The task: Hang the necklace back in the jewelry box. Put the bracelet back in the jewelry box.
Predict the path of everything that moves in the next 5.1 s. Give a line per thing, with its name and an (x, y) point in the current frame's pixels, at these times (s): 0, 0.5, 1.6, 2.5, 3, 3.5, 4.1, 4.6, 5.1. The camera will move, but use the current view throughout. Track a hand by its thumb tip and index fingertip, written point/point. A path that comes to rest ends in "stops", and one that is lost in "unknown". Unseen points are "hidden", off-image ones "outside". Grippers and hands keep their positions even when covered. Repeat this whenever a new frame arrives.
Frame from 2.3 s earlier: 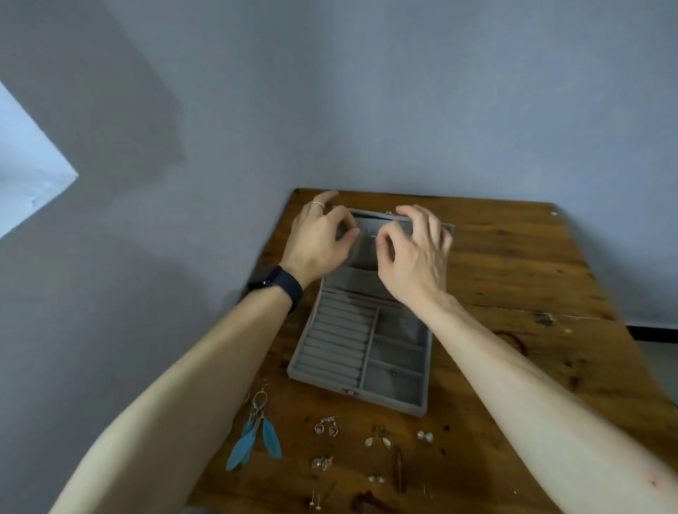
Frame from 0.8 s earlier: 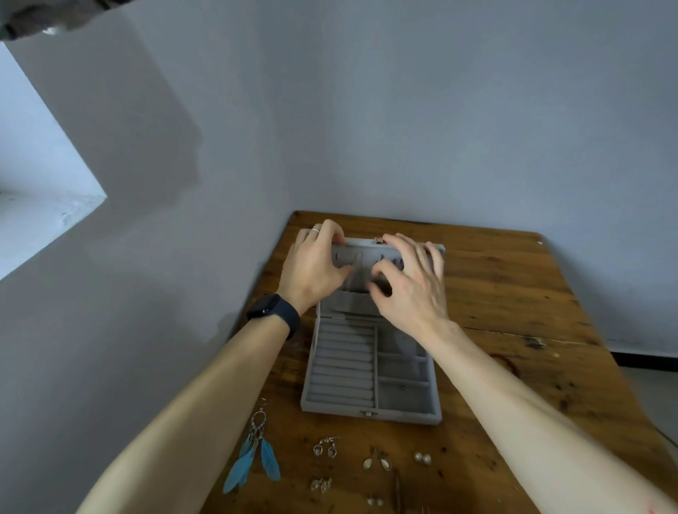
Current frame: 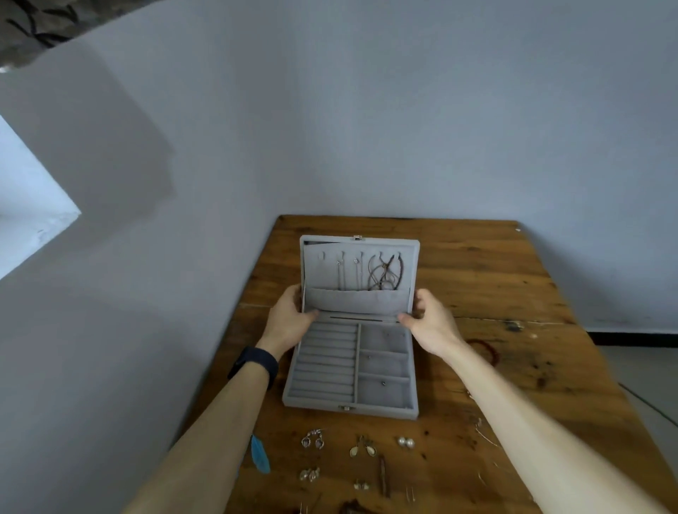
gray jewelry box: (354, 326) (355, 346) (356, 327) stops
left hand: (321, 310)/(306, 284) (310, 316)/(310, 310) (310, 308)/(312, 308) (310, 306)/(307, 308) (308, 341)/(298, 322) (295, 367)/(293, 350) (324, 394)/(308, 363) (441, 395)/(438, 354) (467, 369)/(481, 352)
right hand: (398, 312)/(403, 300) (400, 316)/(399, 311) (348, 326)/(336, 299) (373, 334)/(369, 305) (409, 399)/(414, 371) (404, 408)/(413, 384) (412, 410)/(415, 387) (517, 413)/(514, 392) (516, 395)/(516, 381)

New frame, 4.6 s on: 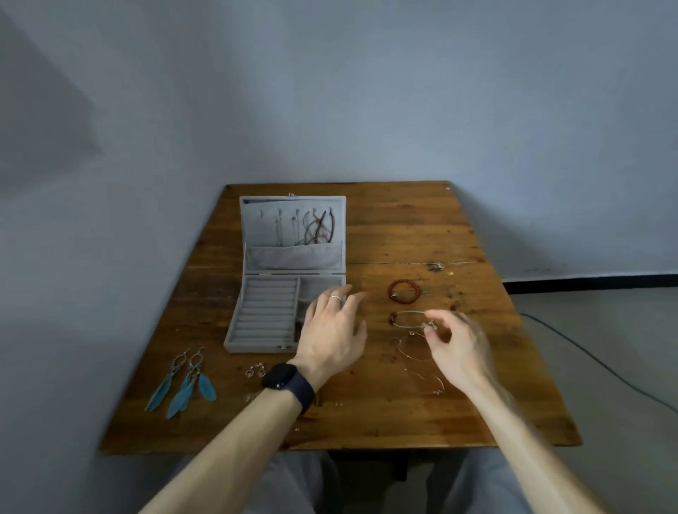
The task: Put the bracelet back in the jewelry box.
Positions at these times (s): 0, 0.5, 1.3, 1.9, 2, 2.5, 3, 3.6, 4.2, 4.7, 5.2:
red beaded bracelet: (404, 291) (404, 291) (387, 298) (334, 281) (325, 279) (304, 282) (328, 284) (324, 284) hidden hidden (323, 288)
pale cord bracelet: (412, 320) (412, 320) (416, 312) (363, 304) (357, 303) hidden hidden hidden (362, 281) (340, 279) (325, 278)
left hand: (363, 318)/(362, 286) (391, 301)/(404, 287) (378, 282)/(380, 285) (319, 261)/(326, 271) (308, 260)/(315, 268) (283, 279)/(289, 281) (313, 273)/(310, 270) (314, 277)/(314, 272) (337, 282)/(337, 279) (327, 276)/(332, 283) (313, 271)/(311, 274)
right hand: (427, 328)/(427, 313) (430, 317)/(432, 308) (431, 301)/(427, 302) (352, 276)/(348, 275) (334, 276)/(334, 278) (318, 264)/(318, 278) (339, 277)/(347, 280) (335, 276)/(341, 275) (350, 265)/(343, 259) (350, 270)/(346, 263) (342, 277)/(339, 272)

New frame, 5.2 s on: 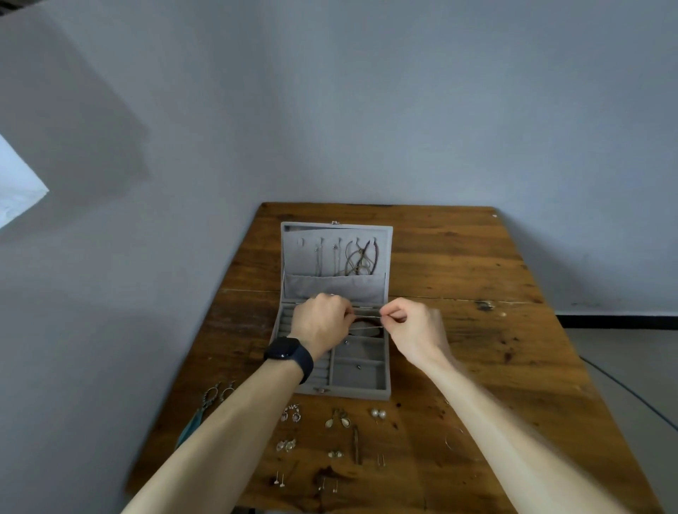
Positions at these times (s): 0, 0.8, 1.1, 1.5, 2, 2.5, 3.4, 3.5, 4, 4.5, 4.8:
pale cord bracelet: (367, 315) (367, 317) (365, 321) (364, 326) stops
thin silver bangle: (463, 401) (463, 401) (463, 401) (463, 401) (463, 401) (463, 401) (472, 411) (481, 406) (402, 352) (352, 337) (352, 341)
left hand: (353, 306)/(350, 308) (356, 308)/(353, 308) (357, 310)/(354, 311) (353, 308)/(354, 303) (348, 314)/(354, 309) (398, 359)/(399, 329) (437, 400)/(426, 361) (438, 399)/(428, 363) (336, 357)/(326, 324) (331, 356)/(321, 322) (331, 356)/(321, 323)
right hand: (385, 315)/(381, 309) (379, 323)/(378, 315) (375, 318)/(375, 315) (378, 326)/(377, 322) (383, 329)/(380, 321) (489, 380)/(485, 367) (495, 402)/(492, 400) (499, 394)/(495, 394) (412, 340)/(403, 334) (362, 326)/(352, 322) (365, 330)/(358, 327)

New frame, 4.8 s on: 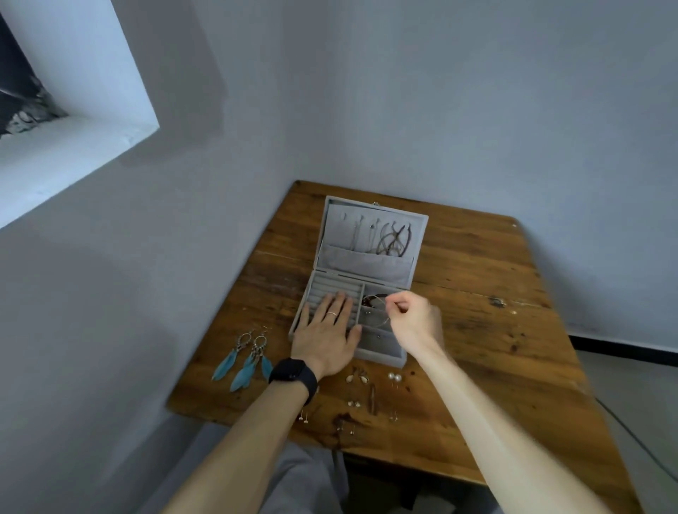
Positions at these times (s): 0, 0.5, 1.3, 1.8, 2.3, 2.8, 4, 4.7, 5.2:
pale leaf drop earring: (351, 377) (351, 377) (351, 377) (351, 377) (347, 364) (343, 351) (335, 305) (334, 303) (347, 292)
pale leaf drop earring: (364, 377) (364, 377) (364, 377) (364, 377) (364, 378) (364, 378) (354, 297) stops
left hand: (358, 320)/(350, 292) (358, 321)/(350, 292) (359, 323)/(350, 295) (347, 349)/(348, 343) (358, 361)/(361, 352) (342, 343)/(343, 338) (331, 300)/(335, 294) (333, 291)/(337, 289) (345, 281)/(347, 283)
right hand: (391, 303)/(384, 300) (399, 322)/(401, 319) (403, 331)/(398, 320) (397, 359)/(398, 346) (372, 375)/(370, 367) (369, 373)/(366, 371) (360, 285)/(352, 285) (368, 284)/(361, 275) (398, 323)/(406, 300)

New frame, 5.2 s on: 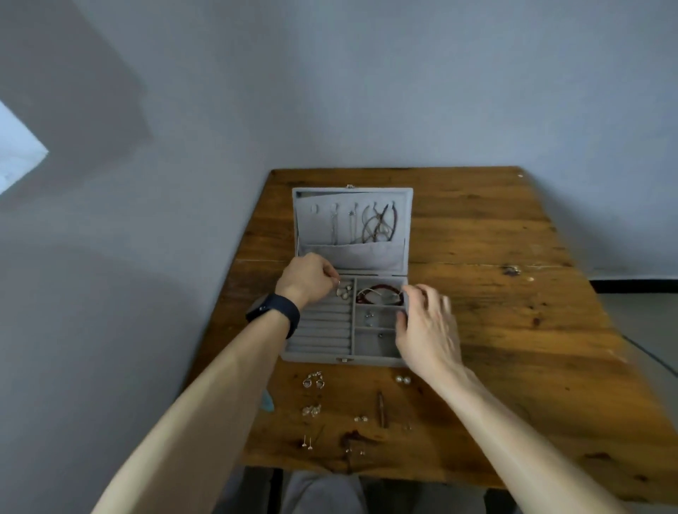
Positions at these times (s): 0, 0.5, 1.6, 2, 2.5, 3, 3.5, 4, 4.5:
pearl stud earring: (399, 378) (399, 378) (399, 378) (399, 378) (399, 378) (403, 381) (393, 381) (324, 322) (334, 306)
pearl stud earring: (407, 380) (407, 380) (407, 380) (407, 380) (407, 380) (410, 382) (421, 383) (388, 342) (348, 301)
left hand: (335, 279)/(338, 280) (337, 292)/(339, 289) (338, 282)/(338, 281) (336, 281)/(336, 281) (379, 334)/(379, 329) (406, 374)/(401, 360) (395, 379)/(391, 373) (322, 322)/(324, 316) (333, 310)/(333, 299)
right hand: (400, 316)/(406, 288) (404, 320)/(405, 292) (407, 310)/(411, 288) (407, 310)/(409, 289) (426, 358)/(425, 343) (412, 387)/(407, 372) (419, 390)/(419, 385) (382, 346)/(388, 337) (349, 306)/(348, 293)

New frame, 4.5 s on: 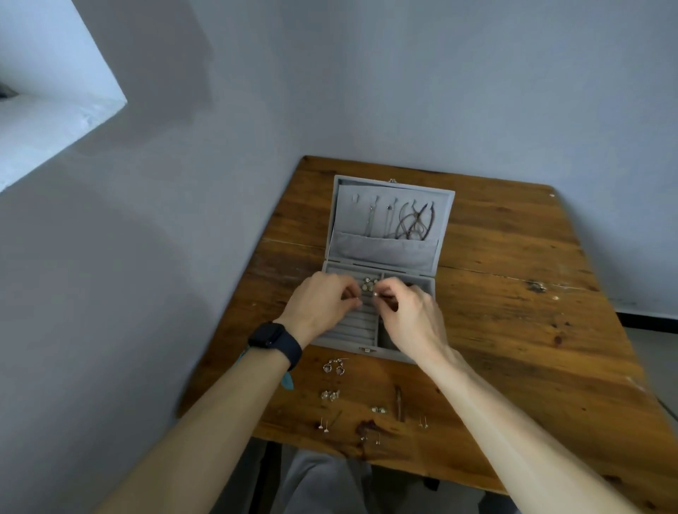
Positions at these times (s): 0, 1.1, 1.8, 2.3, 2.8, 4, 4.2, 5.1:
silver teardrop earring: (328, 367) (328, 367) (328, 367) (331, 355) (334, 343) (320, 292) (309, 291) (310, 291)
silver teardrop earring: (340, 368) (340, 368) (340, 368) (354, 363) (368, 358) (353, 296) (340, 287) (342, 281)
left hand: (360, 300)/(360, 290) (362, 301)/(362, 292) (326, 346)/(327, 340) (327, 353)/(328, 350) (332, 339)/(338, 323) (313, 282)/(317, 279) (303, 279)/(304, 278) (307, 281)/(310, 278)
right hand: (376, 298)/(377, 285) (371, 303)/(373, 292) (347, 365)/(349, 353) (348, 363)/(348, 356) (374, 357)/(363, 346) (352, 288)/(350, 284) (340, 278)/(338, 274) (340, 269)/(341, 270)

